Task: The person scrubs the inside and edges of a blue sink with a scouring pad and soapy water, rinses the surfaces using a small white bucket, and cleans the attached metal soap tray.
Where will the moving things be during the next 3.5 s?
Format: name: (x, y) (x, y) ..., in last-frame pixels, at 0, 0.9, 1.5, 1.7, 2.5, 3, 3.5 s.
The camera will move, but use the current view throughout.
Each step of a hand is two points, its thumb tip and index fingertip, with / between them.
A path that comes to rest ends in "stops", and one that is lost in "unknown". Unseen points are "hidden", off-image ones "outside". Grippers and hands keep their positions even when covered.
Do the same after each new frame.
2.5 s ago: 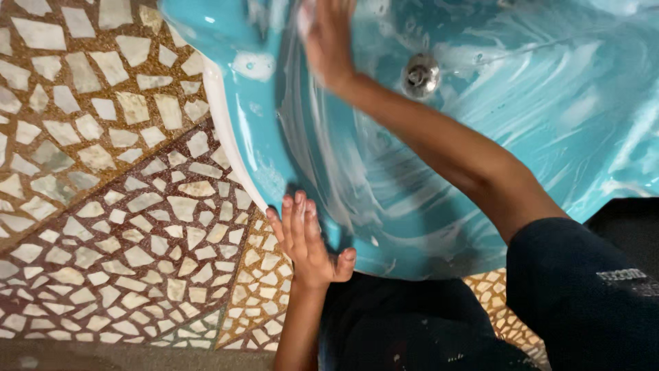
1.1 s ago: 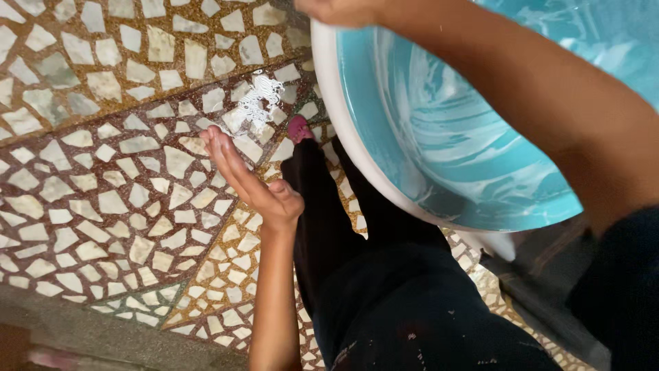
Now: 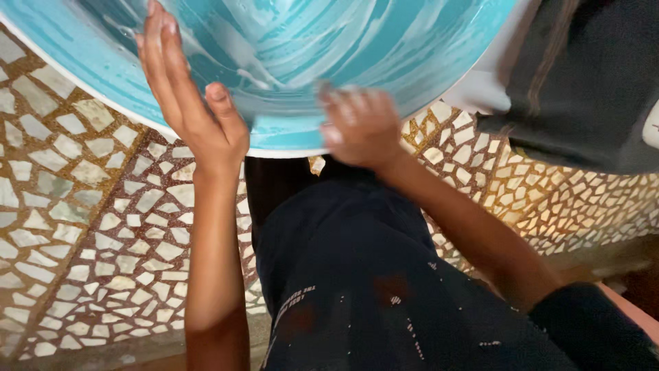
steel wool scouring pad: (332, 97) (344, 72) (352, 56) outside outside outside outside
left hand: (212, 83)/(172, 20) (122, 134)/(59, 85) (277, 47)/outside (275, 66)/(234, 7) (275, 41)/outside (270, 36)/outside (275, 16)/outside
right hand: (326, 120)/(323, 85) (119, 15)/outside (355, 58)/(358, 17) (234, 37)/outside (312, 22)/outside (311, 48)/outside outside

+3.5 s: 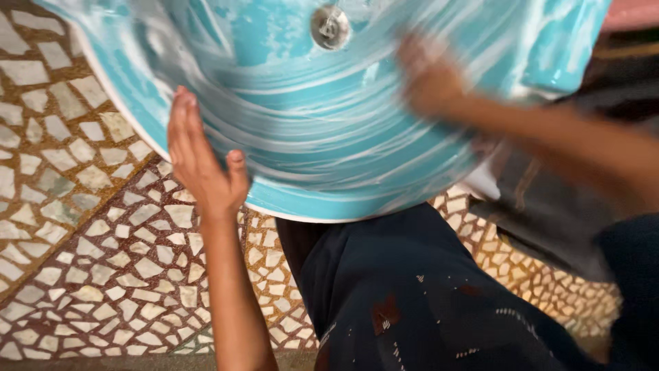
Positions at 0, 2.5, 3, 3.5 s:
steel wool scouring pad: (417, 54) outside hidden hidden
left hand: (233, 143)/(191, 93) (215, 150)/(207, 114) (202, 162)/(198, 126) (200, 164)/(195, 129)
right hand: (406, 85)/(411, 49) outside unknown

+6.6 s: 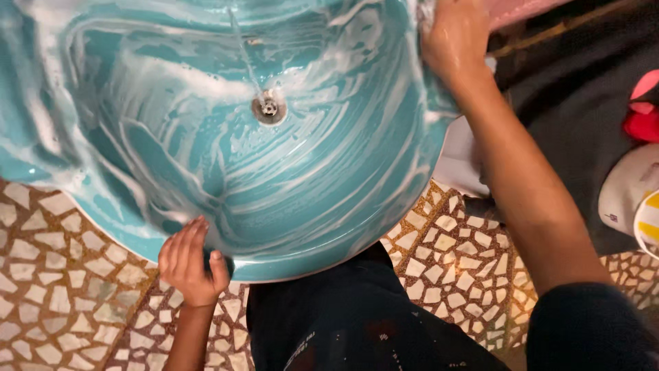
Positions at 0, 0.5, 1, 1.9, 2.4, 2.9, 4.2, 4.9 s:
steel wool scouring pad: (427, 14) hidden hidden (339, 110) (198, 158) (170, 198) (199, 102) (177, 238)
left hand: (211, 246)/(203, 222) (212, 250)/(201, 228) (208, 241)/(200, 222) (202, 243)/(197, 223) (209, 257)/(206, 235) (202, 274)/(204, 244) (194, 279)/(196, 251) (192, 300)/(177, 258)

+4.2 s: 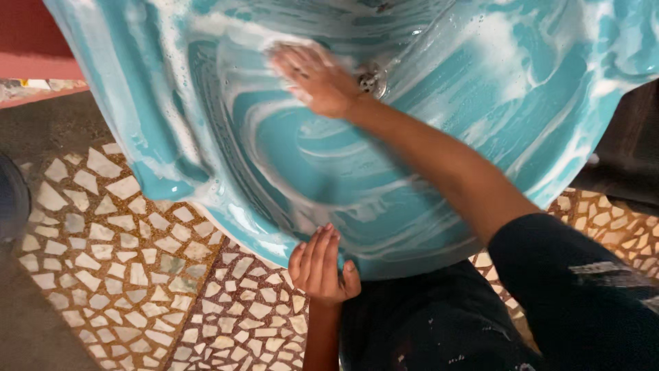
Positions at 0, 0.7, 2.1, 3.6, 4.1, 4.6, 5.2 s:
steel wool scouring pad: (297, 64) (305, 217) (503, 175) (432, 264) (557, 209) (541, 161) outside
left hand: (344, 262)/(333, 232) (340, 281)/(314, 238) outside/(325, 338) (381, 229)/(369, 186) outside outside outside
right hand: (291, 92)/(275, 59) (319, 250)/(293, 220) (470, 193)/(471, 172) (449, 287)/(450, 240) (577, 228)/(568, 189) (587, 170)/(571, 116) outside

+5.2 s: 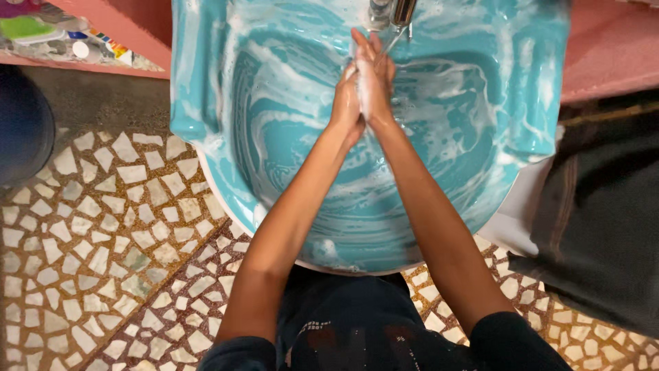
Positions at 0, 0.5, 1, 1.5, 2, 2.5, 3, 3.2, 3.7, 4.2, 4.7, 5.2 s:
steel wool scouring pad: (364, 77) (367, 75) (370, 73) (374, 71) (372, 44) (377, 52) (382, 60) (378, 51) (367, 36) (370, 45) (373, 55) (361, 66)
left hand: (359, 64)/(372, 55) (360, 44)/(383, 30) (362, 38)/(386, 33) (381, 38)/(394, 28) (349, 8)/(394, 1) (371, 19)/(392, 18) (380, 30)/(388, 38) (375, 17)/(382, 40) (350, 52)/(370, 41) (344, 27)/(388, 33) (368, 9)/(371, 34) (339, 35)/(364, 33)
right hand: (361, 50)/(358, 29) (354, 62)/(347, 39) (373, 49)/(376, 22) (389, 44)/(406, 17) (362, 63)/(364, 39) (385, 49)/(387, 23) (384, 79)/(392, 43) (391, 83)/(403, 48) (385, 6)/(372, 18) (360, 59)/(368, 37) (411, 128)/(437, 93) (357, 22)/(360, 16)

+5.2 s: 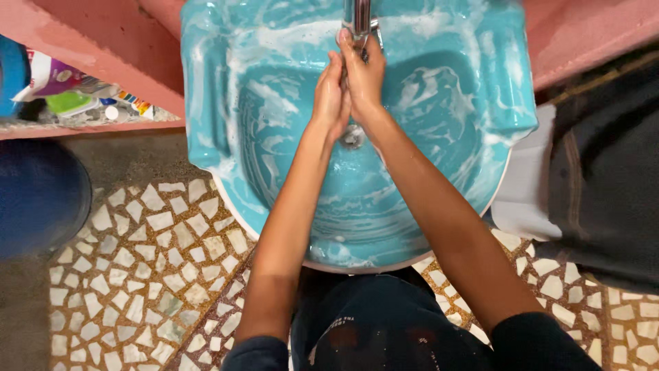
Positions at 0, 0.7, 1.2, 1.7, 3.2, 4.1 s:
steel wool scouring pad: (356, 76) (345, 93) (360, 59) (354, 105) (84, 203) (132, 168)
left hand: (331, 53)/(353, 47) (330, 75)/(360, 79) (362, 42)/(368, 36) (361, 92)/(365, 116) (73, 202)/(68, 207) (109, 171)/(126, 169)
right hand: (343, 38)/(346, 32) (352, 58)/(346, 67) (405, 127)/(416, 91) (424, 161)/(409, 143) (333, 223)/(339, 199) (378, 303)/(395, 283)

